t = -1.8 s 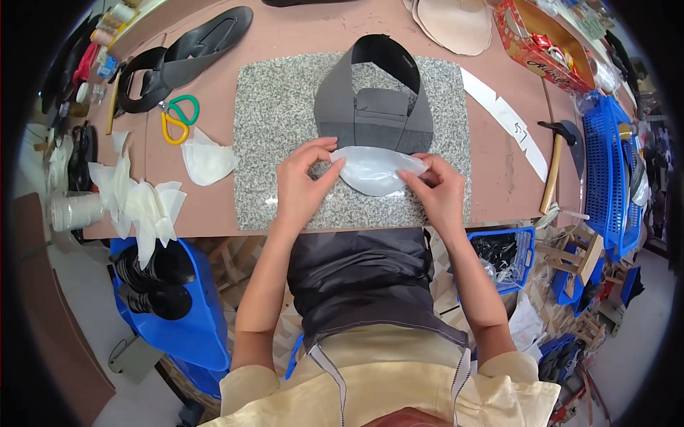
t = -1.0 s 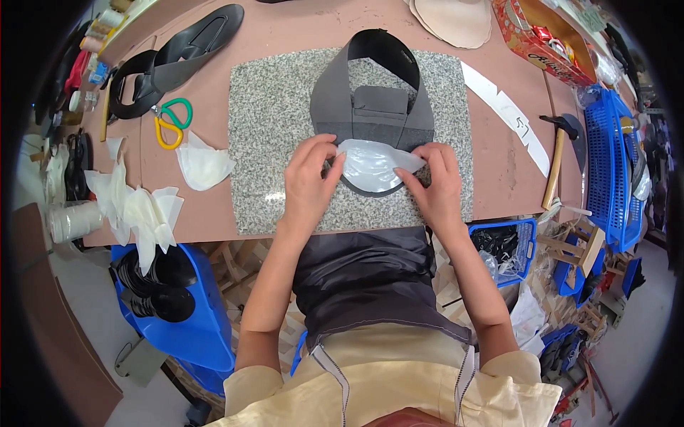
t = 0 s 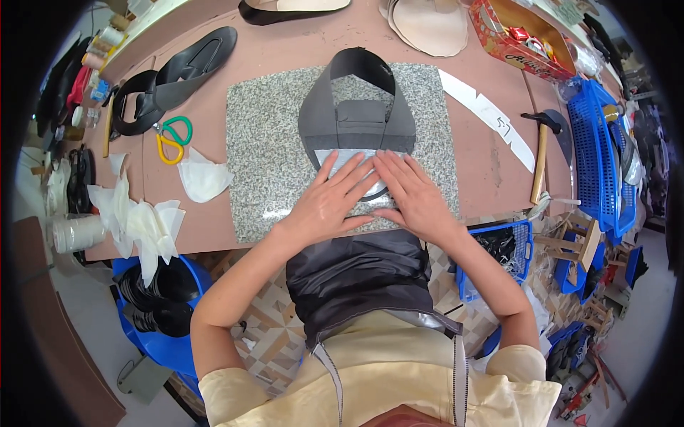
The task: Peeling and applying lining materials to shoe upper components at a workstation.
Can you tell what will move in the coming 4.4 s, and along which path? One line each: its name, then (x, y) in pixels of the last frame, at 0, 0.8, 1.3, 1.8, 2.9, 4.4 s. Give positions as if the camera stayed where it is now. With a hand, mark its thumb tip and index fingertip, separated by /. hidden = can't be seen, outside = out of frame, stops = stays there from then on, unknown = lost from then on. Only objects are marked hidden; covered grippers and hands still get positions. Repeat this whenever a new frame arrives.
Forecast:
black shoe upper with grey inside: (357, 120) (357, 120) (357, 120) (357, 120) (300, 105) (308, 100)
translucent half-moon toe stiffener: (358, 171) (411, 142) (411, 142) (411, 142) hidden hidden
white strip marked 57: (506, 128) (513, 116) (507, 110) (573, 195) (403, 159) (406, 149)
left hand: (366, 220)/(378, 170) (424, 34)/(428, 14) (482, 95)/(498, 92) (435, 46)/(441, 26) (358, 149)/(376, 136) (393, 149)/(402, 167)
right hand: (383, 198)/(387, 156) (524, 122)/(528, 114) (518, 121)/(526, 121) (575, 191)/(571, 185) (414, 156)/(414, 136) (409, 147)/(418, 133)

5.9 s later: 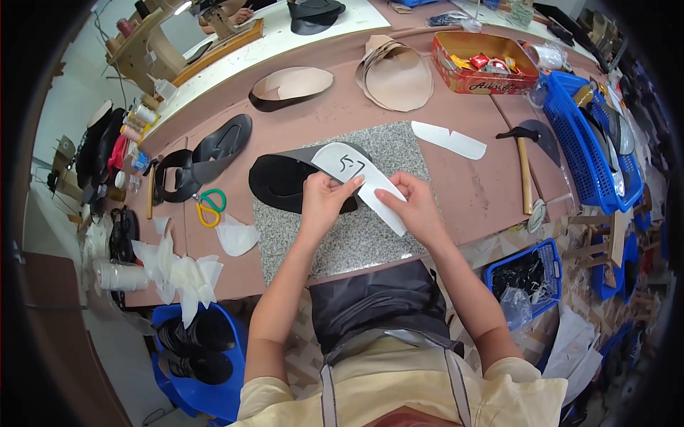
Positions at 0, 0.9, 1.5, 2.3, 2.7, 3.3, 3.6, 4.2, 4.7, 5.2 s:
black shoe upper with grey inside: (291, 181) (295, 172) (307, 176) (334, 163) (331, 159) (344, 154) (342, 163) (371, 200) (348, 214) (353, 218)
translucent half-moon toe stiffener: hidden hidden hidden hidden hidden hidden hidden (412, 211) (364, 247) (372, 251)
white strip marked 57: (361, 181) (364, 172) (361, 184) (362, 202) (367, 196) (375, 194) (380, 192) (310, 207) (331, 159) (337, 170)
left hand: (360, 179)/(359, 176) (364, 173)/(363, 167) (357, 187)/(356, 176) (350, 196)/(345, 189) (362, 184)/(355, 184) (368, 183)/(362, 182) (372, 186)/(368, 176) (318, 226)/(333, 200) (314, 157)/(326, 153) (300, 192)/(298, 176)
right hand: (377, 193)/(382, 192) (378, 182)/(383, 186) (377, 180)/(381, 170) (362, 193)/(362, 190) (370, 183)/(382, 176) (381, 187)/(380, 184) (382, 183)/(385, 181) (404, 195)/(388, 187) (400, 226)/(408, 235) (341, 170)/(359, 172)

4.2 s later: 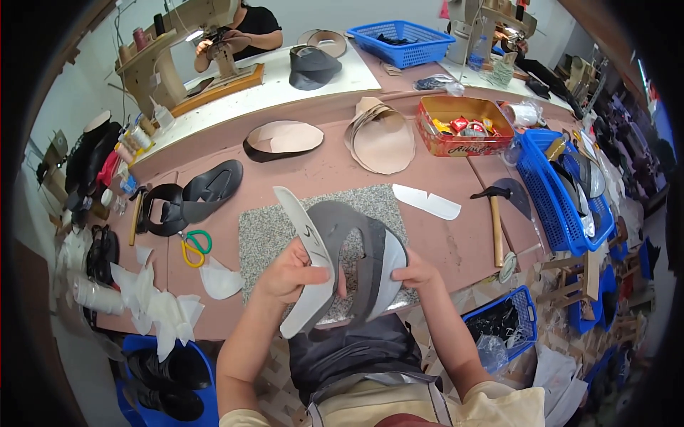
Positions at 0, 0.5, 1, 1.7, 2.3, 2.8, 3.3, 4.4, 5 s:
black shoe upper with grey inside: (358, 256) (331, 268) (336, 272) (344, 258) stops
translucent half-moon toe stiffener: (393, 267) (345, 299) (352, 303) (352, 293) stops
white strip marked 57: (314, 262) (321, 215) (327, 227) (334, 216) stops
beige shoe lining: (383, 141) (383, 141) (383, 141) (383, 141) (383, 141) (383, 141) (403, 131) (409, 254) (402, 256)
left hand: (324, 278)/(339, 257) (307, 213)/(318, 210) (291, 244)/(290, 229) (190, 233)/(184, 209) (266, 211)/(270, 186) (323, 185)/(331, 166) (351, 151)/(355, 134) (357, 304)/(375, 270) (334, 213)/(357, 187)
right hand: (391, 253)/(376, 246) (384, 281)/(391, 288) (331, 227)/(346, 230) (304, 209)/(308, 204) (361, 151)/(364, 143) (372, 153)/(375, 142) (420, 104)/(420, 101) (471, 240)/(456, 218) (440, 268)/(437, 266)

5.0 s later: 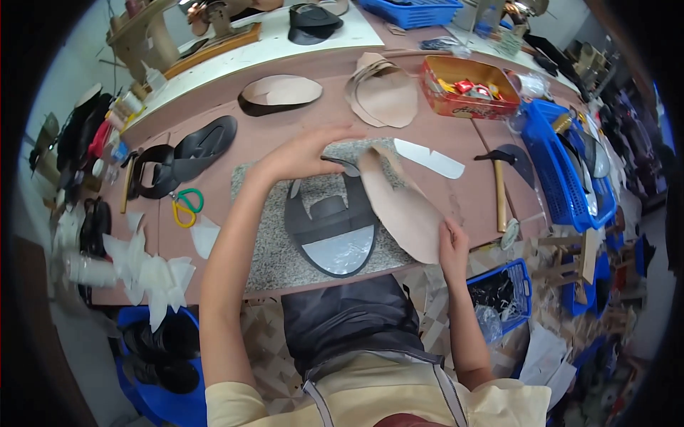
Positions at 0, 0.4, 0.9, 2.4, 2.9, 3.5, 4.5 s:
black shoe upper with grey inside: (329, 219) (320, 212) (312, 211) stops
translucent half-moon toe stiffener: (341, 251) (318, 246) (316, 246) hidden hidden hidden hidden
beige shoe lining: (404, 211) (412, 220) (432, 239) (324, 222) (321, 215) (329, 220) (317, 233)
left hand: (332, 157)/(358, 129) (319, 170)/(333, 151) (404, 254)/(414, 254) (282, 244)/(273, 248) (300, 253)/(296, 246) (338, 253)/(336, 221) (347, 229)/(337, 212)
right hand: (446, 225)/(442, 223) (440, 219)/(440, 231) (458, 237)/(452, 244) (330, 237)/(336, 227) (327, 227)/(330, 213) (345, 200)/(349, 194) (341, 198)/(346, 186)

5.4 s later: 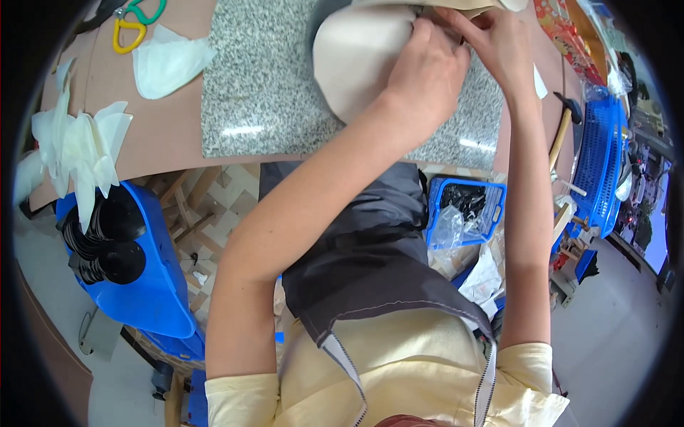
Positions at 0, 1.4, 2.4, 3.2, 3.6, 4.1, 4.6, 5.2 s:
black shoe upper with grey inside: (323, 21) (480, 37) (477, 43) (481, 133) (477, 135) (480, 134) (500, 104) (522, 89)
beige shoe lining: (369, 59) outside outside (445, 75) (438, 77) (427, 73) (418, 42) (481, 16)
left hand: (448, 80)/(441, 47) (391, 5)/outside (391, 14)/(417, 2) (401, 140)/(417, 112) (413, 165)/(412, 125) (406, 167)/(407, 129) unknown
right hand: (460, 18)/(469, 4) outside (452, 1)/outside (454, 87)/(444, 46) (445, 96)/(443, 53) (425, 108)/(430, 56) (456, 87)/(458, 47) (493, 13)/(484, 8)

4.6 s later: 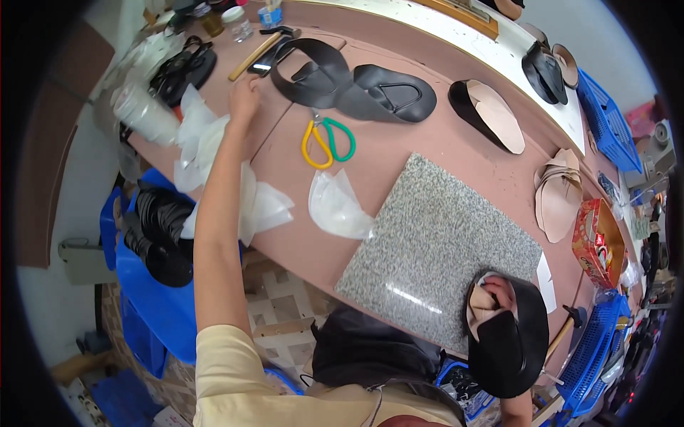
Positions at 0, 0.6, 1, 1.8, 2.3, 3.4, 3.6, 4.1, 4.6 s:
black shoe upper with grey inside: (508, 331) (553, 296) (536, 313) (504, 336) (503, 324) (514, 301) (516, 300) (519, 297) (519, 288)
beige shoe lining: (484, 302) (527, 272) (510, 286) (486, 311) (484, 303) (490, 283) (493, 280) (493, 278) (493, 268)
black leather shoe upper: (310, 73) (310, 73) (310, 73) (359, 94) (326, 77) (314, 83) stops
black smartphone: (266, 61) hidden hidden hidden (264, 63) (289, 44) (276, 41) stops
left hand: (256, 82)/(258, 73) (562, 104)/(566, 103) (596, 115)/(602, 115) (323, 64)/(320, 48) (290, 68)/(287, 54) (288, 52)/(272, 50) (281, 51)/(263, 50) (280, 49)/(259, 41) (284, 48)/(258, 40)
right hand: (488, 327)/(498, 310) (535, 270)/(534, 263) (511, 280)/(510, 273) (383, 284)/(380, 285) (385, 259)/(381, 258) (419, 239)/(414, 234) (426, 243)/(421, 235) (443, 249)/(439, 236) (463, 248)/(461, 230)

